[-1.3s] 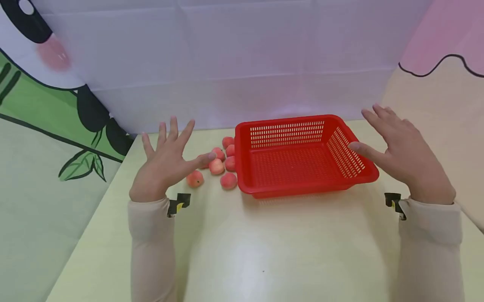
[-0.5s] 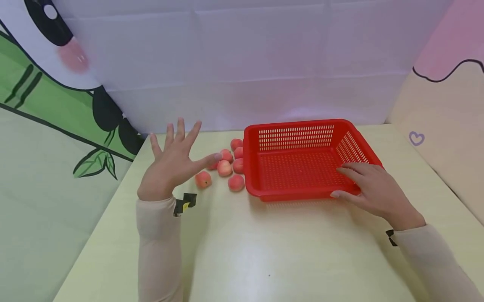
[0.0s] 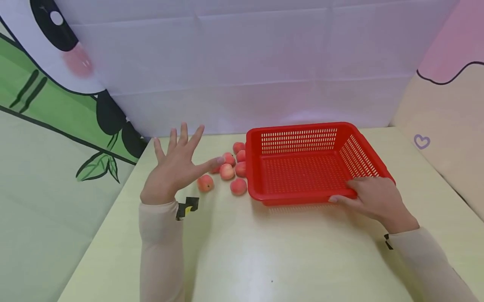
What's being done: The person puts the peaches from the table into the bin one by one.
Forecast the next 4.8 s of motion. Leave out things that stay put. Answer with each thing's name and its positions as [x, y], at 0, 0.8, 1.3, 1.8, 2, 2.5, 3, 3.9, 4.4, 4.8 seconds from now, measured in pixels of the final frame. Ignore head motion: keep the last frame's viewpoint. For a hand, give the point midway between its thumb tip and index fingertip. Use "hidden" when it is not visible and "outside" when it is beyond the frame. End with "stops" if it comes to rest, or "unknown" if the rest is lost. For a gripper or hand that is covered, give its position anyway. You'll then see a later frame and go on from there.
left hand: [206, 142] [205, 144] [204, 153] [206, 170] [207, 174] [207, 182] [208, 186] [206, 186] [207, 178] [204, 168]

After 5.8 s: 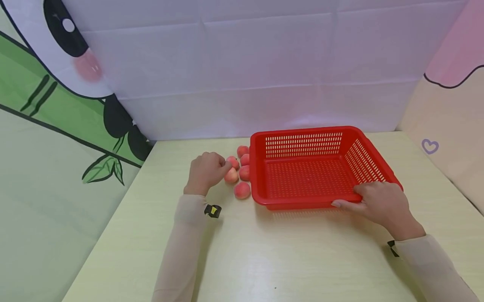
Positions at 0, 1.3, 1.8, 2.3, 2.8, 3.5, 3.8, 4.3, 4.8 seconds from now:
left hand: [215, 169] [226, 168] [231, 167] [231, 167] [232, 166] [239, 160] [247, 157] [258, 154] [271, 155]

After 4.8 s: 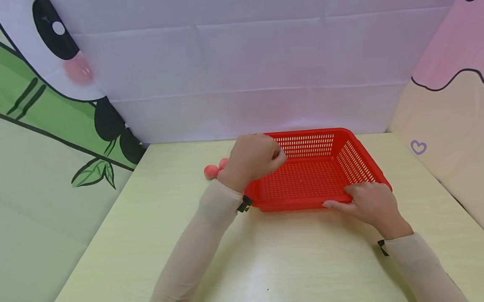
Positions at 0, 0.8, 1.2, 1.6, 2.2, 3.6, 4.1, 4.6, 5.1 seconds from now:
left hand: [262, 156] [282, 158] [288, 158] [294, 158] [299, 151] [312, 152] [315, 154] stops

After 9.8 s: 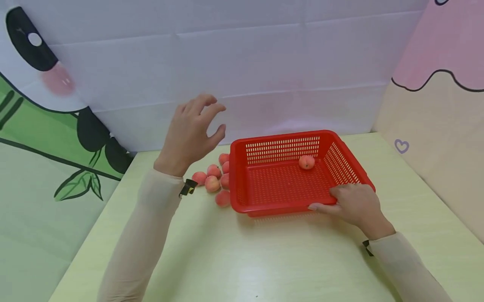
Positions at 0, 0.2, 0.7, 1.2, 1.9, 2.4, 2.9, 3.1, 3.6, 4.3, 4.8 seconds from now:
left hand: [217, 118] [214, 132] [214, 156] [215, 165] [218, 178] [220, 183] [222, 188] [223, 190] [226, 194] [227, 197] [227, 199]

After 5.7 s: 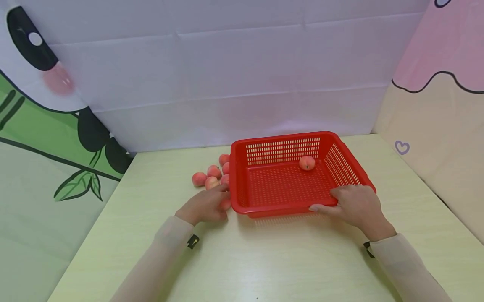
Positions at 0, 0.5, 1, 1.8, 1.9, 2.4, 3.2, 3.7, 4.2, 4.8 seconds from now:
small pink peach: [225, 204] [225, 205] [225, 203] [220, 202] [219, 201] [214, 196] hidden hidden hidden [240, 168]
left hand: [226, 206] [227, 205] [227, 202] [219, 207] [218, 205] [210, 198] [208, 185] [215, 182] [221, 178] [230, 170]

